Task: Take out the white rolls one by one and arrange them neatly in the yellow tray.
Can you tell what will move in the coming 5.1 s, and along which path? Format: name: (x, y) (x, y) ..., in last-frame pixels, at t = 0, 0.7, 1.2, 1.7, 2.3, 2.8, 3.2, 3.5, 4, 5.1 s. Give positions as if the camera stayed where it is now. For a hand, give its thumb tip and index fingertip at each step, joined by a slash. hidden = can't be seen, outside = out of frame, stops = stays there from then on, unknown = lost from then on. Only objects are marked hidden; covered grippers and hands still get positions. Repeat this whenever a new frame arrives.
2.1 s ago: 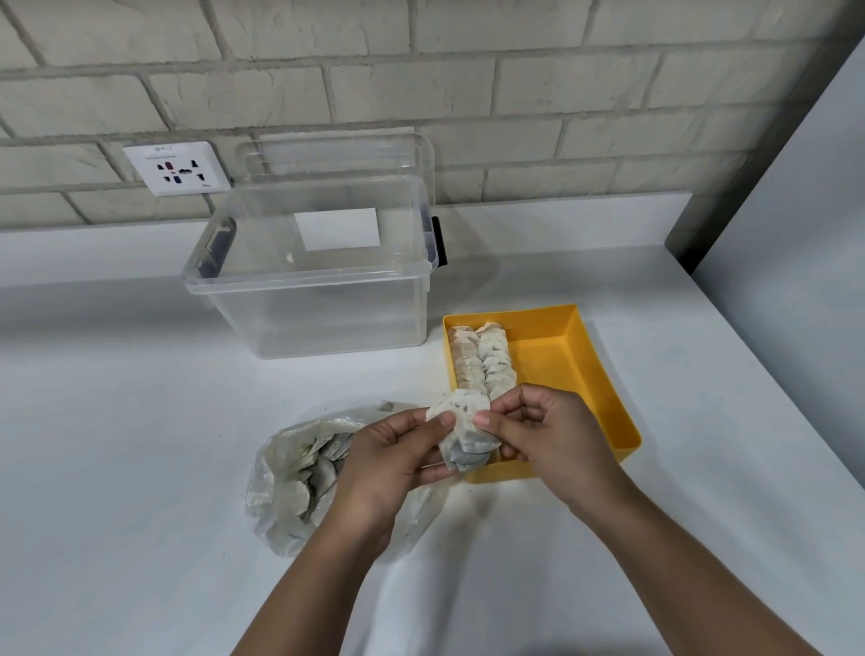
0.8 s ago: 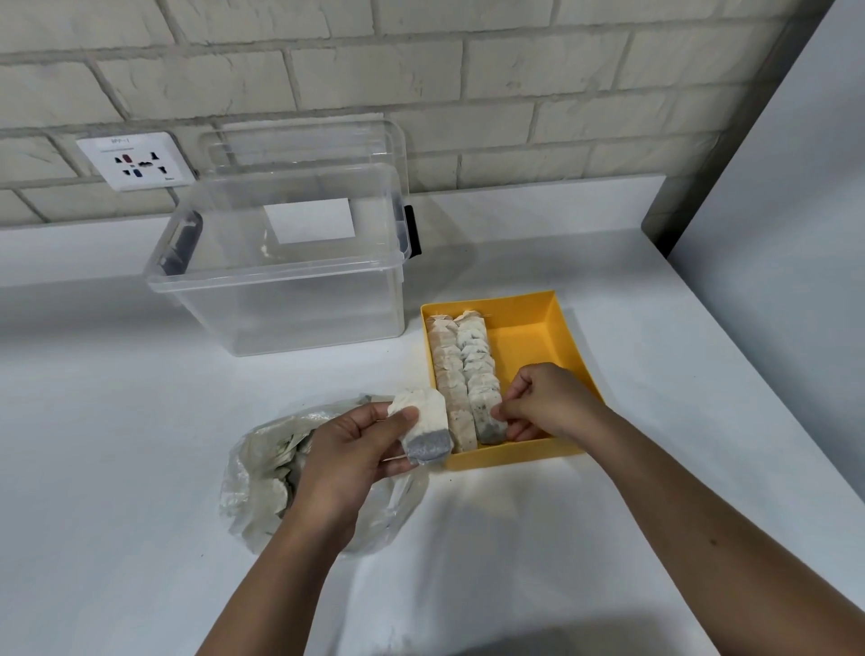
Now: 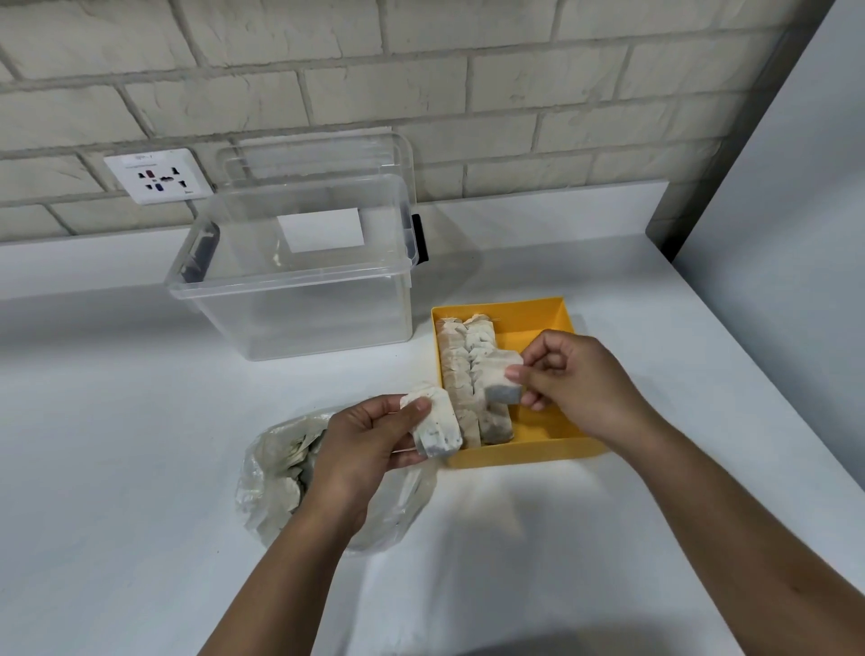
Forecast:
white tea bag roll: (500, 376) (494, 424) hidden hidden hidden hidden hidden hidden hidden hidden
white tea bag roll: (435, 422) (432, 429) (450, 426) (510, 410) (496, 425) stops
white tea bag roll: hidden hidden hidden (430, 418) (435, 418) (466, 389) (479, 374) (479, 350) (511, 325) hidden
white tea bag roll: hidden hidden hidden hidden hidden hidden hidden hidden (472, 336) (515, 320)
left hand: (424, 404)/(429, 403) (421, 412)/(426, 409) (439, 408)/(443, 410) (417, 404)/(421, 406) (418, 406)/(427, 404) (453, 379)/(460, 373) (470, 359)/(481, 354) (465, 335)/(476, 336) (467, 327)/(472, 336) (448, 325)/(443, 312)
right hand: (505, 373)/(521, 372) (497, 425)/(510, 412) (451, 422)/(468, 414) (510, 411)/(525, 403) (493, 402)/(507, 393) (485, 391)/(487, 387) (490, 372)/(489, 357) (493, 356)/(498, 355) (520, 319)/(523, 324) (523, 321)/(527, 326)

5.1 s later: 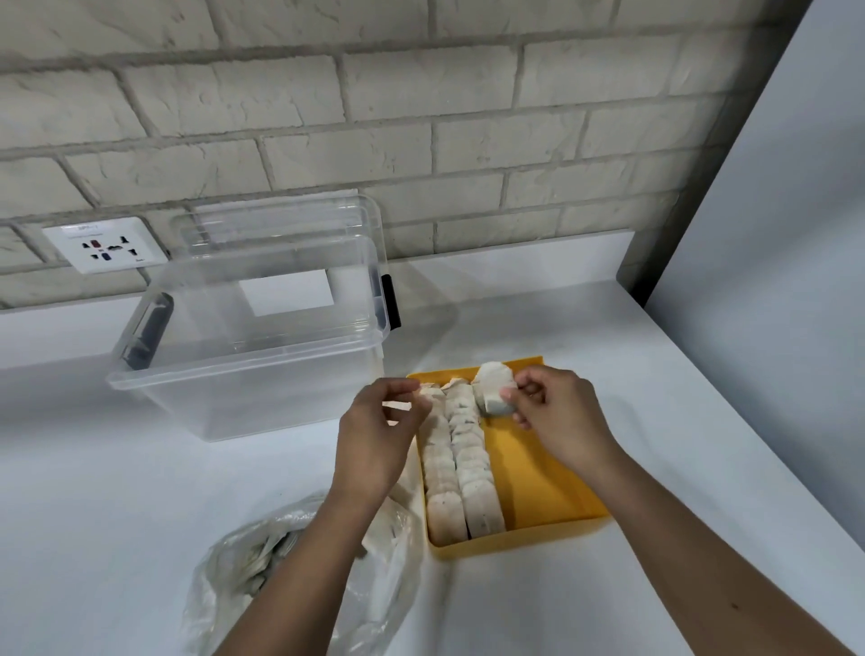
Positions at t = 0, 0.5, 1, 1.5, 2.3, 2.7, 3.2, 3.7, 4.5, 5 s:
bunch of white tea bag rolls: hidden hidden hidden hidden (290, 605) (296, 611) (239, 590) (234, 573) (262, 572) (226, 564)
clear plastic bag: (300, 582) (300, 582) (300, 582) (300, 582) (304, 592) (310, 592) (302, 610) stops
left hand: (424, 400)/(418, 385) (419, 426)/(411, 405) (392, 425)/(392, 405) (257, 578)/(270, 547) (240, 619)/(254, 532) (268, 622)/(259, 536) (260, 577)/(255, 547) (219, 560)/(224, 570) (231, 563)/(260, 575) (210, 554)/(221, 572)
right hand: (503, 390)/(508, 396) (493, 401)/(504, 405) (462, 421)/(473, 394) (295, 605)/(285, 582) (286, 597)/(286, 569) (313, 593)/(320, 581) (258, 553)/(253, 544) (307, 596)/(292, 582) (274, 557)/(290, 545) (324, 612)/(303, 588)

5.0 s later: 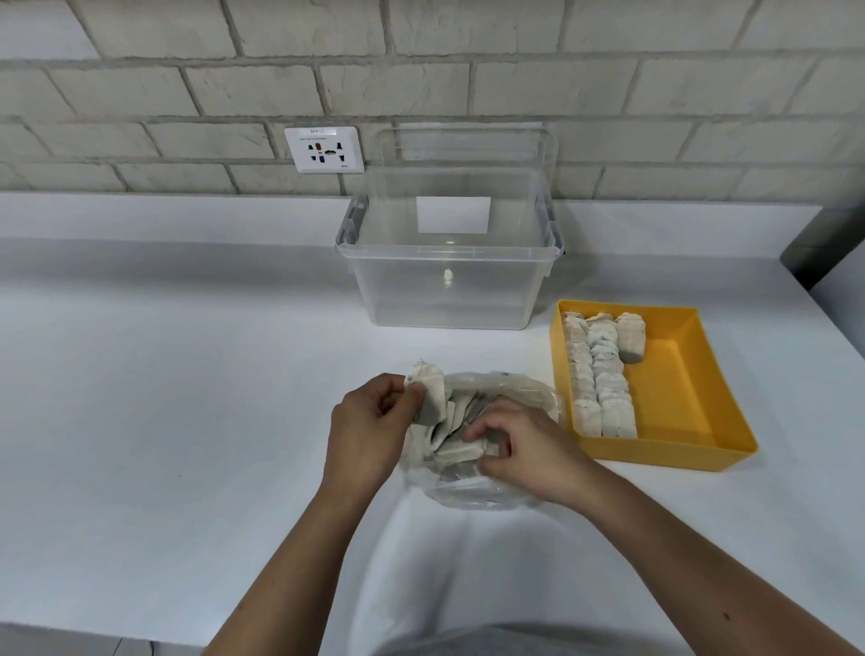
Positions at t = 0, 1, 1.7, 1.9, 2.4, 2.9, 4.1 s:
bunch of white tea bag rolls: (427, 394) (462, 407) (417, 394) (418, 393) (444, 404) (464, 414) (424, 399)
left hand: (416, 384)/(424, 398) (439, 394)/(457, 403) (403, 378)/(413, 394) (403, 377)/(414, 391) (427, 390)/(443, 399) (441, 398)/(459, 412) (409, 388)/(419, 387)
right hand: (479, 458)/(464, 437) (467, 386)/(464, 355) (462, 428)/(454, 418) (441, 444)/(435, 434) (488, 423)/(485, 423) (479, 394)/(479, 395) (463, 397)/(462, 394)

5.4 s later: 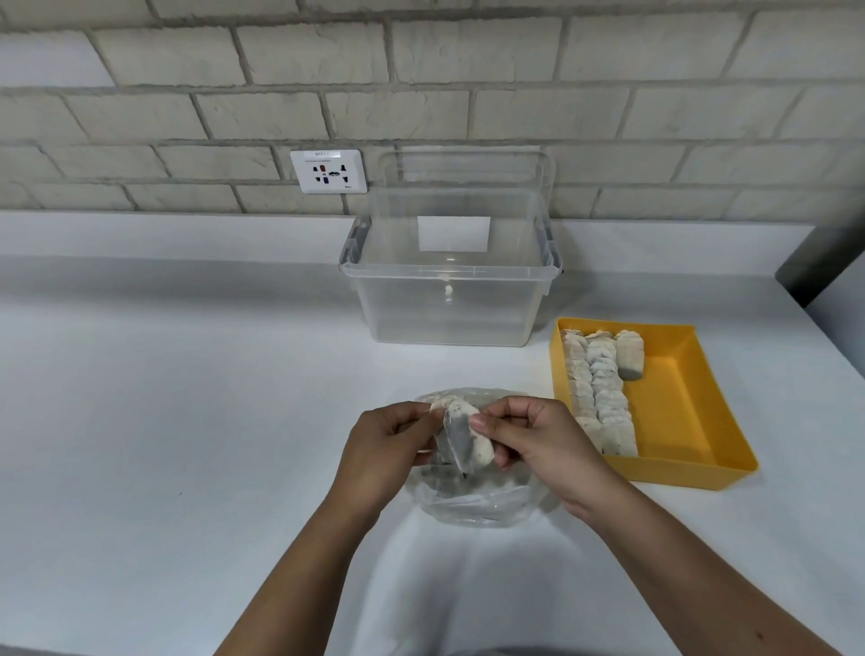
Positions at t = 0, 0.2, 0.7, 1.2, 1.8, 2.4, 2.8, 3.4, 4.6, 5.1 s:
bunch of white tea bag rolls: (459, 433) (458, 433) (406, 408) (406, 410) (487, 394) (621, 391) (613, 384) (620, 375) (600, 393) (613, 387)
white tea bag roll: hidden hidden hidden (443, 449) (526, 424) (642, 367) (635, 366) hidden hidden hidden
white tea bag roll: hidden hidden hidden hidden hidden hidden hidden hidden (637, 370) (675, 353)
left hand: (438, 412)/(450, 431) (438, 408)/(454, 422) (387, 386)/(397, 404) (386, 387)/(396, 406) (474, 365)/(478, 387) (613, 362)/(612, 384) (604, 357)/(604, 375) (611, 351)/(605, 374) (596, 379)/(598, 389) (609, 373)/(608, 385)
right hand: (474, 422)/(473, 424) (469, 418)/(475, 423) (453, 431)/(447, 420) (440, 429)/(436, 423) (533, 425)/(539, 424) (655, 353)/(652, 358) (647, 355)/(647, 369) (647, 354)/(650, 362) (645, 369)/(642, 369) (618, 385)/(635, 391)

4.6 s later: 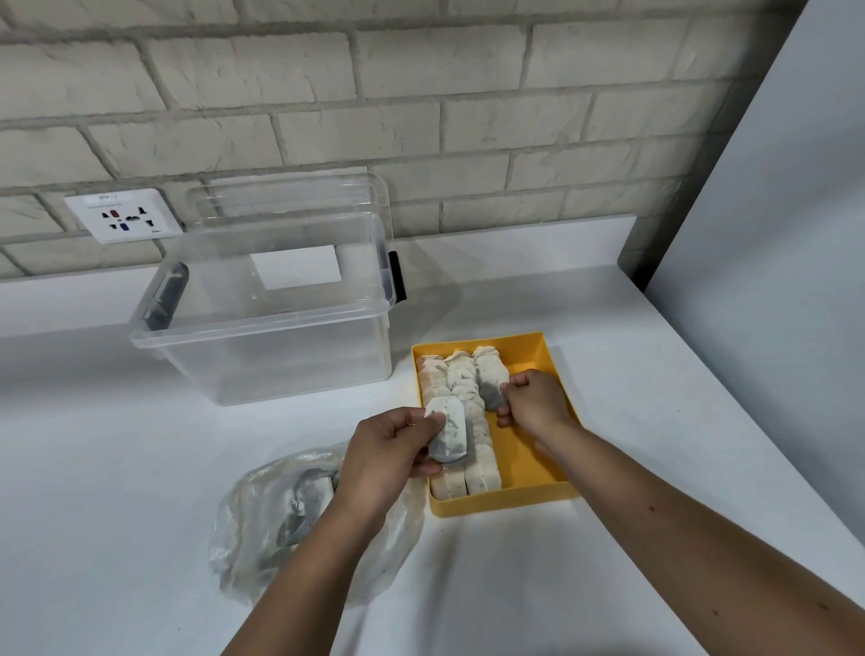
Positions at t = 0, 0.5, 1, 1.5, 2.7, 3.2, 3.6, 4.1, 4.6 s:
bunch of white tea bag rolls: (447, 429) (456, 423) (473, 422) (457, 431) (470, 425) (455, 438) (453, 434) (468, 426) (455, 434)
white tea bag roll: hidden hidden hidden (514, 398) (494, 379) (494, 379) (494, 379) hidden hidden
left hand: (440, 416)/(446, 424) (450, 408)/(455, 419) (463, 407)/(470, 416) (451, 416)/(456, 419) (460, 412)/(466, 423) (443, 421)/(452, 426) (436, 419)/(447, 421) (457, 407)/(462, 416) (446, 414)/(452, 421)
right hand: (506, 382)/(505, 381) (457, 421)/(478, 422) (482, 408)/(488, 418) (520, 381)/(530, 384) (498, 404)/(505, 410) (506, 388)/(509, 394) (504, 388)/(511, 378) (502, 400)/(509, 402) (511, 408)/(515, 412)

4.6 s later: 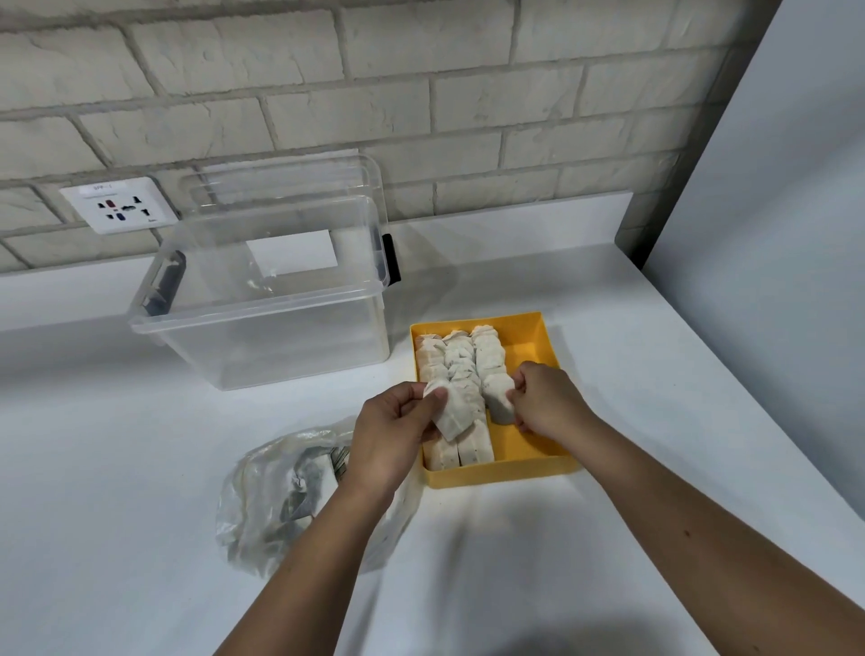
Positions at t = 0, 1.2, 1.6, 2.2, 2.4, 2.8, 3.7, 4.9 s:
bunch of white tea bag rolls: (450, 410) (502, 409) stops
white tea bag roll: (500, 399) (494, 378) (494, 378) hidden hidden hidden hidden hidden
white tea bag roll: hidden hidden hidden (320, 501) (324, 505) (311, 494) (226, 477) (260, 489)
white tea bag roll: hidden hidden hidden hidden hidden hidden (308, 500) (302, 479)
left hand: (441, 391)/(447, 397) (427, 406)/(421, 391) (415, 400)/(413, 385) (287, 500)/(297, 466) (302, 538)/(291, 446) (306, 539)/(295, 470) (203, 465)/(225, 471) (245, 468)/(258, 488)
right hand: (507, 385)/(511, 389) (506, 406)/(517, 406) (502, 390)/(519, 369) (346, 486)/(316, 476) (345, 492)/(310, 489) (324, 483)/(324, 480) (321, 484)/(327, 481) (302, 460)/(299, 463)

